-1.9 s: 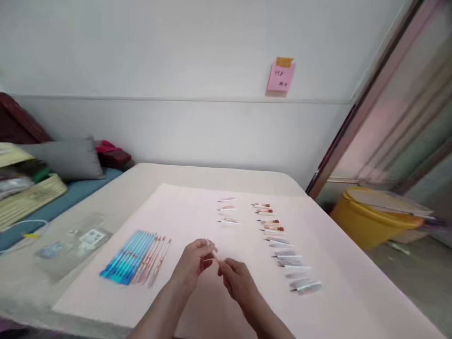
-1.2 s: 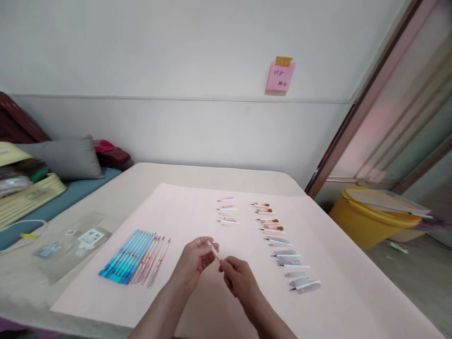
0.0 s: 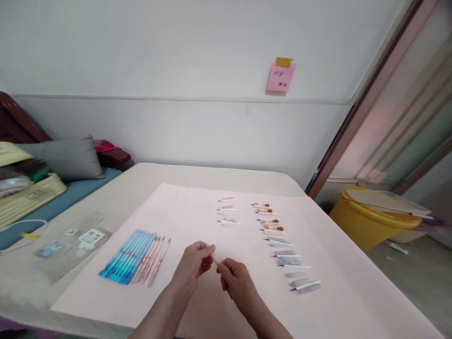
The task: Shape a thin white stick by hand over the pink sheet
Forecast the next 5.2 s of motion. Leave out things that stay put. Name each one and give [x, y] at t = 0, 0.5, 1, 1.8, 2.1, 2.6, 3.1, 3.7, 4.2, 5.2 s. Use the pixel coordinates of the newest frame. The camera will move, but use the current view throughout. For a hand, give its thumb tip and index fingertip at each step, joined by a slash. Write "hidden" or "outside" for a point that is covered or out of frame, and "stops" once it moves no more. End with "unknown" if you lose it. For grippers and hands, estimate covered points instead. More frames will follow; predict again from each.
left hand: [214, 245]/[210, 252] [213, 246]/[211, 247] [214, 248]/[213, 244] [214, 246]/[213, 245] [214, 247]/[213, 247] [216, 248]/[215, 243] [217, 248]/[216, 245] [217, 249]/[215, 242] [217, 248]/[216, 248] [215, 246]/[214, 245]

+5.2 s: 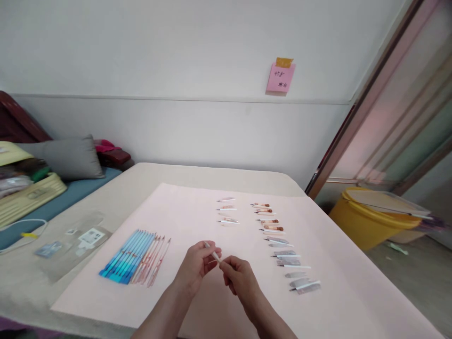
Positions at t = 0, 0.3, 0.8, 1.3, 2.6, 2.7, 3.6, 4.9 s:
clear plastic brush sleeve: [207, 245] [208, 245] [208, 244] [208, 244] [196, 244] [196, 243] [198, 244] [200, 244]
left hand: [215, 246]/[214, 245] [215, 247]/[213, 245] [216, 247]/[215, 246] [216, 250]/[216, 243] [202, 241]/[200, 243] [202, 241]/[199, 242] [203, 242]/[201, 244] [206, 244]/[204, 245]

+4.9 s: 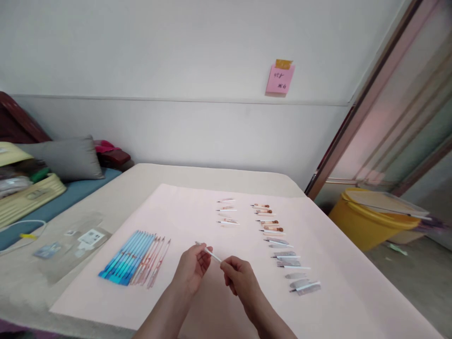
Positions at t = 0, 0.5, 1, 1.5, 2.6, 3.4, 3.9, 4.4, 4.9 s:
left hand: [207, 244]/[204, 246] [207, 244]/[205, 246] [210, 248]/[209, 249] stops
right hand: [223, 264]/[224, 272] [221, 265]/[222, 273] [218, 273]/[219, 280] [220, 268]/[222, 276] [221, 266]/[222, 274] [220, 267]/[221, 276] [220, 271]/[220, 276] stops

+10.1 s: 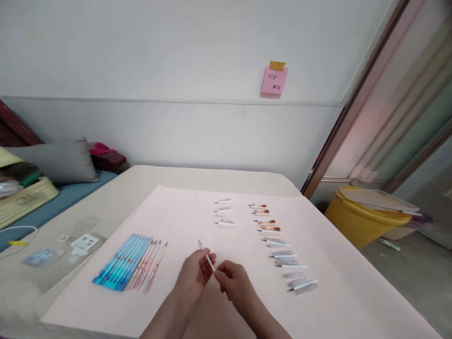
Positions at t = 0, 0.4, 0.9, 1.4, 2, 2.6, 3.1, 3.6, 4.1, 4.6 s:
left hand: [209, 250]/[208, 251] [209, 249]/[207, 251] [212, 252]/[209, 253] [212, 252]/[210, 254] [208, 248]/[207, 249] [202, 244]/[202, 245] [202, 243]/[202, 244] [203, 245]/[202, 245] [206, 246]/[204, 246] [206, 247]/[204, 248]
right hand: [219, 272]/[218, 279] [221, 267]/[221, 275] [218, 268]/[219, 278] [220, 271]/[221, 272] [225, 270]/[225, 268] [227, 267]/[227, 267] [226, 269]/[226, 268] [220, 278]/[220, 277] [216, 280]/[216, 287] [225, 263]/[224, 268]

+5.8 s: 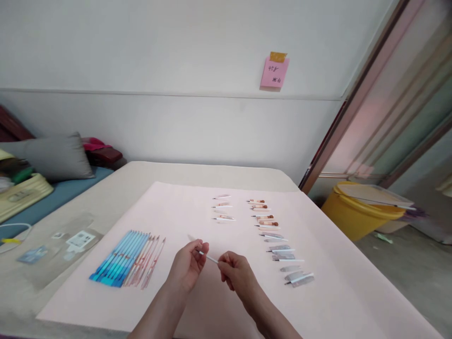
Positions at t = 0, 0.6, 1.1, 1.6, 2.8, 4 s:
thin white makeup brush: [212, 259] [206, 251] [208, 255] [211, 266] [210, 258] [218, 256]
clear plastic brush sleeve: [192, 239] [182, 234] [188, 235] [201, 239] [182, 231] hidden
left hand: [201, 241]/[200, 241] [192, 234]/[191, 235] [198, 237]/[197, 239] [211, 246]/[211, 249] [192, 234]/[191, 234] [214, 248]/[211, 250]
right hand: [221, 264]/[221, 269] [219, 267]/[223, 276] [219, 261]/[219, 273] [215, 269]/[216, 283] [218, 265]/[218, 280] [223, 261]/[224, 269]

